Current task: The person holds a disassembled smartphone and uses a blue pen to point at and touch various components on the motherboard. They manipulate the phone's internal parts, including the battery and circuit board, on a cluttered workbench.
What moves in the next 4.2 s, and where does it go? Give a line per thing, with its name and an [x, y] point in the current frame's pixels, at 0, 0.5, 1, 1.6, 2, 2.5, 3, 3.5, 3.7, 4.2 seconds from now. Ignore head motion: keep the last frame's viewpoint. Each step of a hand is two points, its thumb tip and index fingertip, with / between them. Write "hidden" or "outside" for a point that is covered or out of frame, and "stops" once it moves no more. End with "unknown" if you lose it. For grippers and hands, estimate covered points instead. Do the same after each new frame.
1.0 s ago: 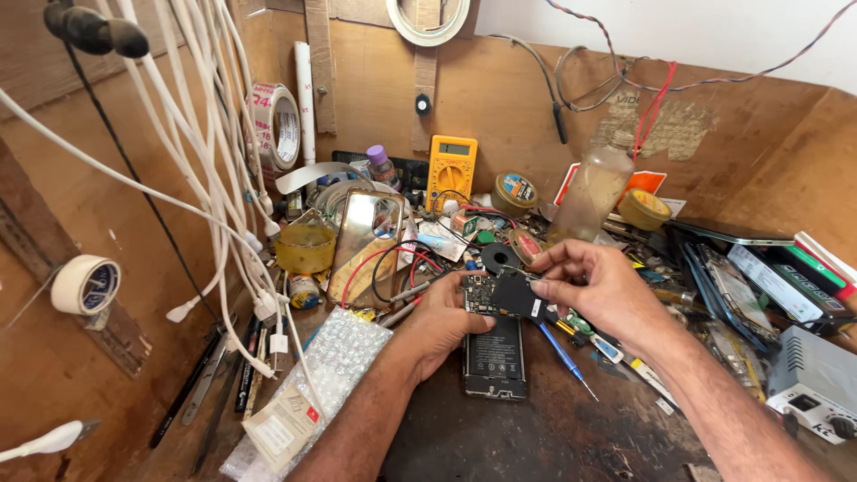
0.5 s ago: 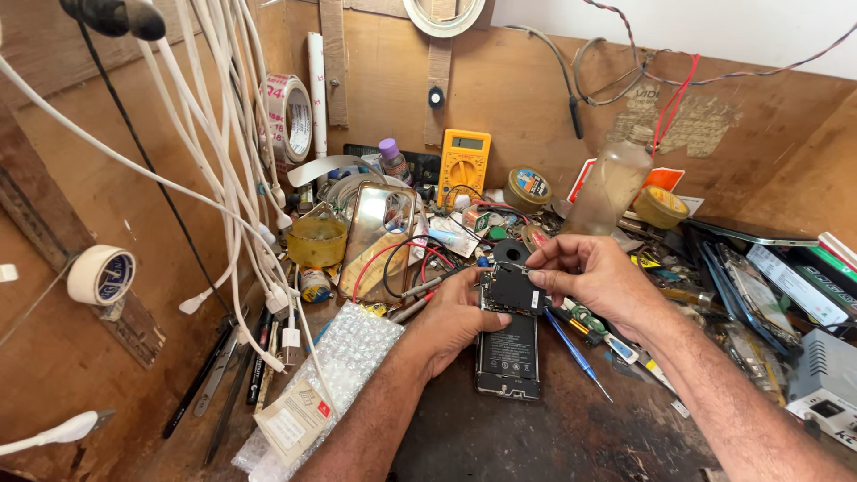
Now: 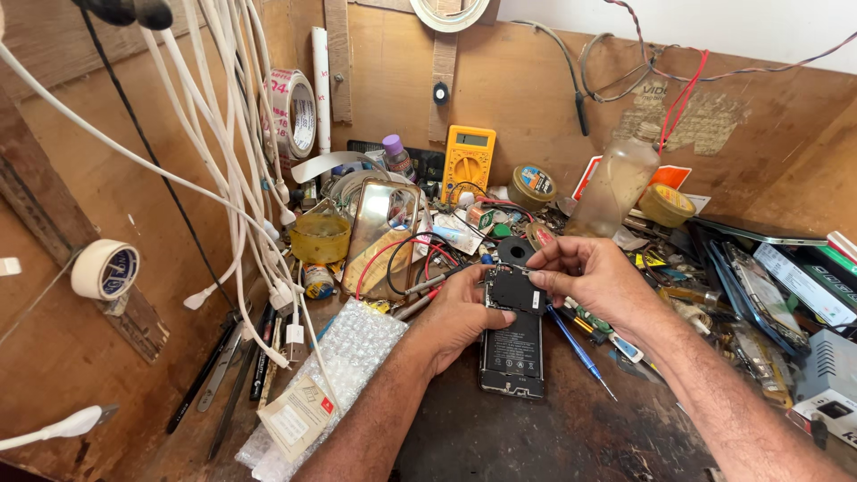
left hand: [509, 319]/[506, 275] [510, 320]/[508, 276] [510, 320]/[515, 285] [509, 317]/[513, 281] [509, 318]/[514, 279] [493, 268]/[509, 282] stops
right hand: [534, 280]/[532, 271] [528, 280]/[528, 272] [525, 282]/[525, 274] [522, 286]/[521, 265] [521, 288]/[510, 269] [521, 294]/[513, 269] [517, 284]/[518, 282] [520, 281]/[523, 281] [520, 275]/[522, 281] [517, 295]/[524, 289]

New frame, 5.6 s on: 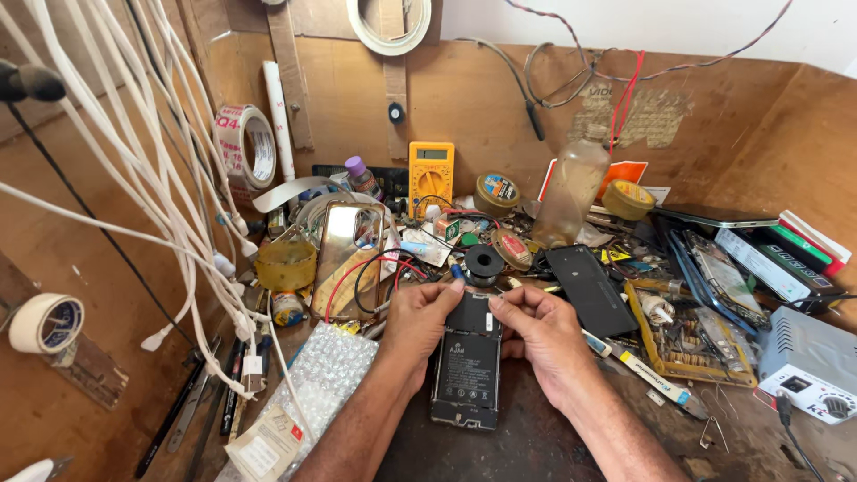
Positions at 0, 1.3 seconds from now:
left hand: [460, 283]/[470, 299] [471, 322]/[473, 309]
right hand: [497, 301]/[497, 309] [543, 346]/[562, 345]

